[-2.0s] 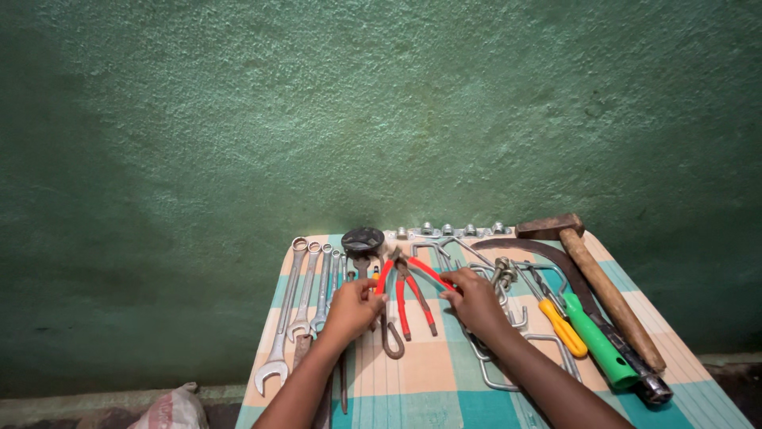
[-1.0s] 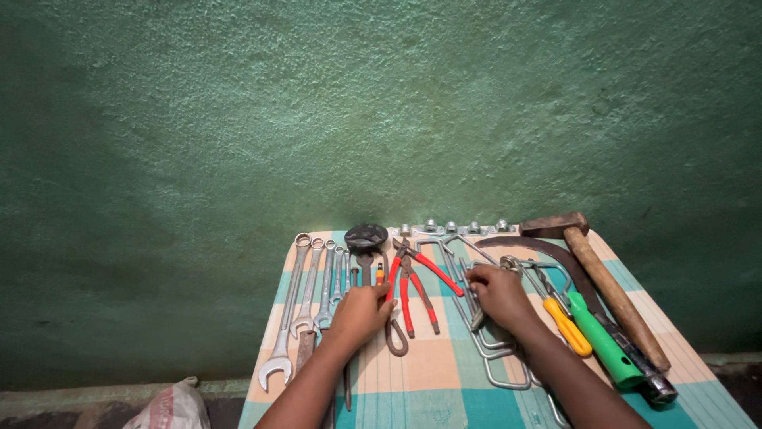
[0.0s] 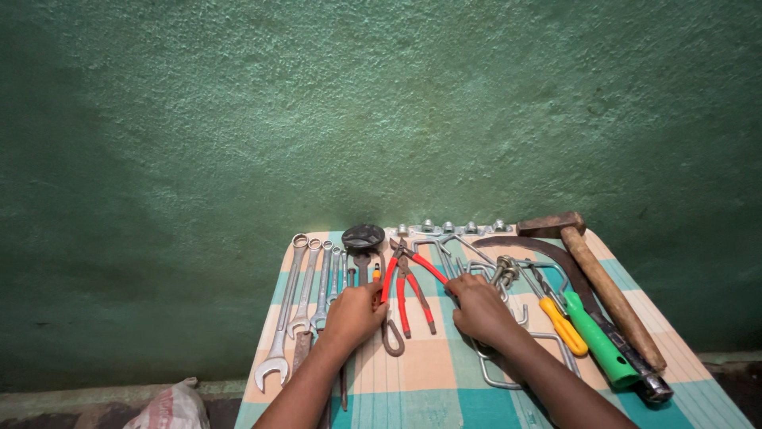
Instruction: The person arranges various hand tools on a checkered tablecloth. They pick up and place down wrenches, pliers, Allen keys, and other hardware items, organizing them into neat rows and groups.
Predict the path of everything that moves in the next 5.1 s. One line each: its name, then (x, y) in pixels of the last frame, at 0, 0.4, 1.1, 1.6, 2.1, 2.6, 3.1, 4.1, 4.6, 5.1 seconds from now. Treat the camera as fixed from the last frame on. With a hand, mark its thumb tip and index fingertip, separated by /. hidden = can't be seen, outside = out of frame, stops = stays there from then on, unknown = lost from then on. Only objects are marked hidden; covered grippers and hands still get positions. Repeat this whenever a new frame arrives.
pair of long bolts with washers: (505, 273) (505, 273) (505, 273) (505, 273) (505, 273) (505, 273) (505, 273) (502, 263) (523, 248) (473, 290)
left hand: (386, 306)/(381, 286) (387, 316)/(381, 285) (367, 297)/(359, 274) (385, 365)/(374, 283) (355, 336)/(365, 288) (362, 333)/(368, 285) (386, 337)/(388, 284) (382, 302)/(379, 283) (379, 299)/(376, 286) (383, 298)/(383, 285)
right hand: (462, 309)/(449, 287) (468, 309)/(452, 292) (465, 310)/(450, 296) (468, 312)/(451, 297) (468, 315)/(451, 300) (468, 314)/(451, 298) (472, 306)/(470, 297) (491, 307)/(477, 296) (517, 249)/(517, 241) (467, 288)/(460, 281)

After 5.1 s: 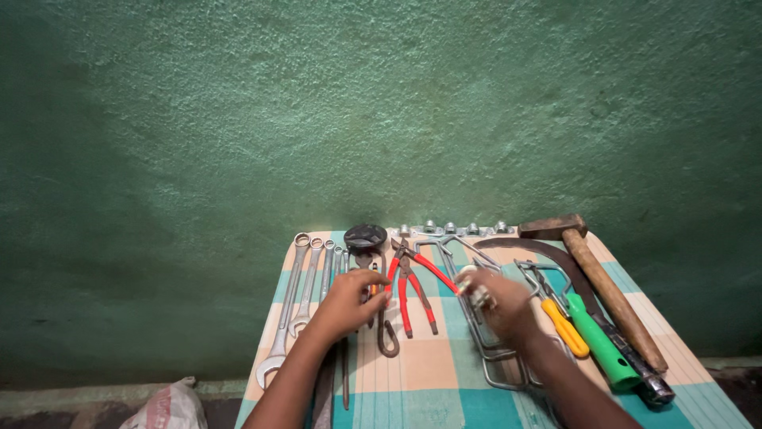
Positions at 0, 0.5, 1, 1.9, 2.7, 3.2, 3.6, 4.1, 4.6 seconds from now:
pair of long bolts with washers: (476, 290) (398, 344) (366, 376) (363, 381) stops
square steel hook bolt: (475, 324) (475, 324) (475, 324) (475, 324) (475, 324) (475, 324) (466, 309) (468, 301) (403, 392)
left hand: (385, 296)/(385, 283) (407, 321)/(414, 287) (377, 342)/(378, 337) (359, 328)/(355, 320) (367, 341)/(364, 326) (365, 340)/(363, 327) (371, 327)/(370, 310) (375, 312)/(369, 301) (377, 311)/(376, 298)
right hand: (469, 287)/(463, 280) (397, 412)/(390, 397) (410, 380)/(401, 360) (423, 356)/(413, 341) (423, 355)/(416, 338) (516, 256)/(515, 250) (458, 319)/(477, 306) (478, 305)/(483, 293) (408, 370)/(413, 356)

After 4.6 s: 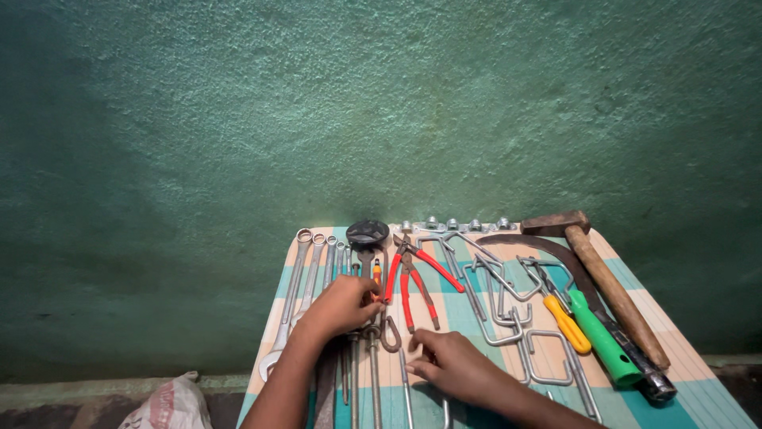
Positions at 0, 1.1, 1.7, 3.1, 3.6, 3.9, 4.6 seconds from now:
square steel hook bolt: (488, 341) (484, 321) (427, 356) (410, 360) (403, 362) stops
right hand: (410, 366)/(415, 352) (494, 324)/(498, 318) (434, 330)/(432, 332) (421, 372)/(431, 349) (412, 374)/(424, 355) (424, 401)/(439, 378) (417, 396)/(400, 392)

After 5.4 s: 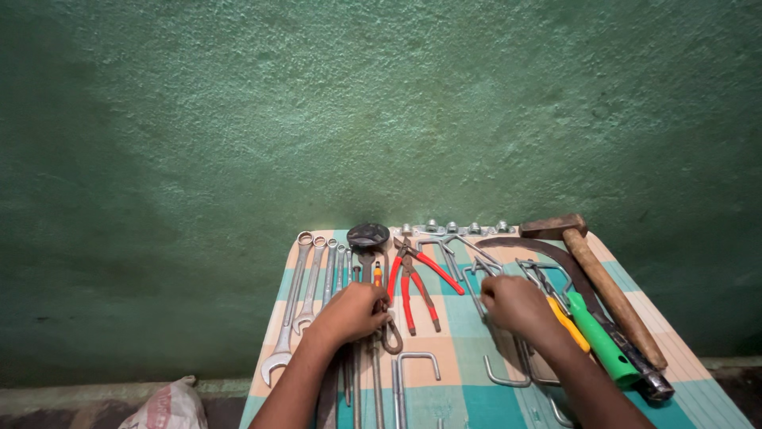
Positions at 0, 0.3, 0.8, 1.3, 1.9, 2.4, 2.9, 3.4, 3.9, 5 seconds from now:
square steel hook bolt: (525, 383) (525, 383) (505, 384) (481, 311) (465, 381) (460, 389) (454, 371) (450, 376) (448, 380) (458, 356)
left hand: (386, 318)/(383, 305) (386, 319)/(379, 308) (385, 319)/(381, 307) (387, 319)/(385, 304) (387, 320)/(381, 307) (387, 320)/(381, 308) (388, 320)/(382, 307) (388, 321)/(383, 307) (388, 320)/(387, 303) (403, 345)/(408, 331)
right hand: (480, 299)/(485, 297) (483, 375)/(490, 358) (489, 380)/(494, 363) (470, 307)/(477, 311) (423, 352)/(432, 365) (429, 374)/(444, 369) (449, 386)/(464, 381) (445, 383)/(465, 382) (449, 390)/(466, 388) (448, 340)/(457, 340)

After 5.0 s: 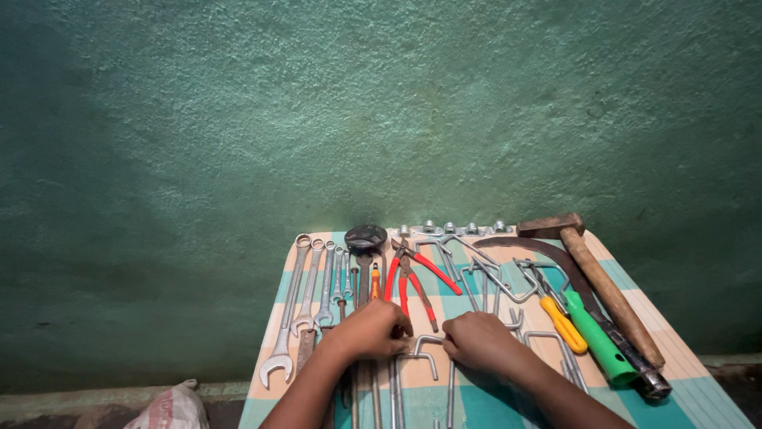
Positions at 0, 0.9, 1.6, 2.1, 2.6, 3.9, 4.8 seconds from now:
square steel hook bolt: (451, 360) (440, 364) (453, 369) (462, 380) (476, 414) (440, 409) (436, 405)
left hand: (401, 347)/(406, 333) (405, 357)/(399, 335) (399, 357)/(401, 338) (401, 359)/(400, 344) (400, 357)/(399, 342) (400, 355)/(400, 350) (402, 359)/(402, 338)
right hand: (446, 342)/(456, 342) (433, 339)/(443, 340) (458, 350)/(463, 348) (454, 344)/(453, 339) (474, 376)/(499, 377) outside/(479, 424) (446, 374)/(456, 367)

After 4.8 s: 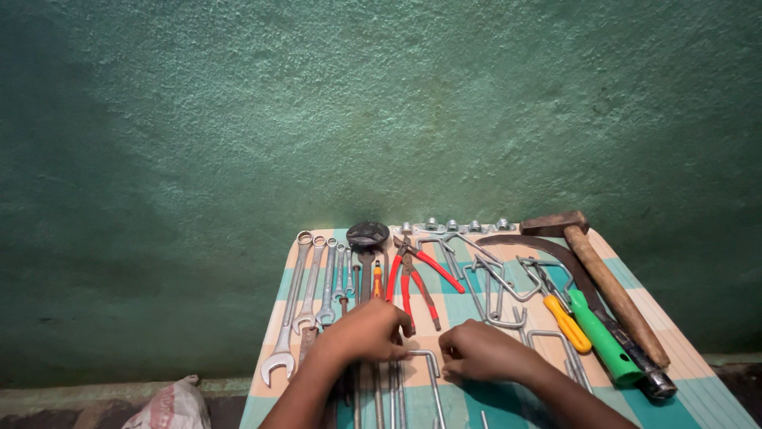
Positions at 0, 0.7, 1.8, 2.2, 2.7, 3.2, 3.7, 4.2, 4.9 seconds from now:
square steel hook bolt: (438, 403) (437, 403) (437, 404) (439, 422) (432, 373) (432, 373) (441, 402) stops
left hand: (404, 357)/(403, 336) (394, 370)/(385, 359) (396, 354)/(387, 350) (396, 355)/(387, 349) (392, 356)/(385, 348) (392, 356)/(387, 348) (396, 370)/(386, 353) stops
right hand: (448, 372)/(458, 365) (429, 359)/(439, 363) (472, 426)/(474, 408) (432, 419)/(438, 399) outside/(442, 423) outside/(442, 427) (446, 374)/(434, 352) (438, 380)/(433, 358) (496, 424)/(487, 413)

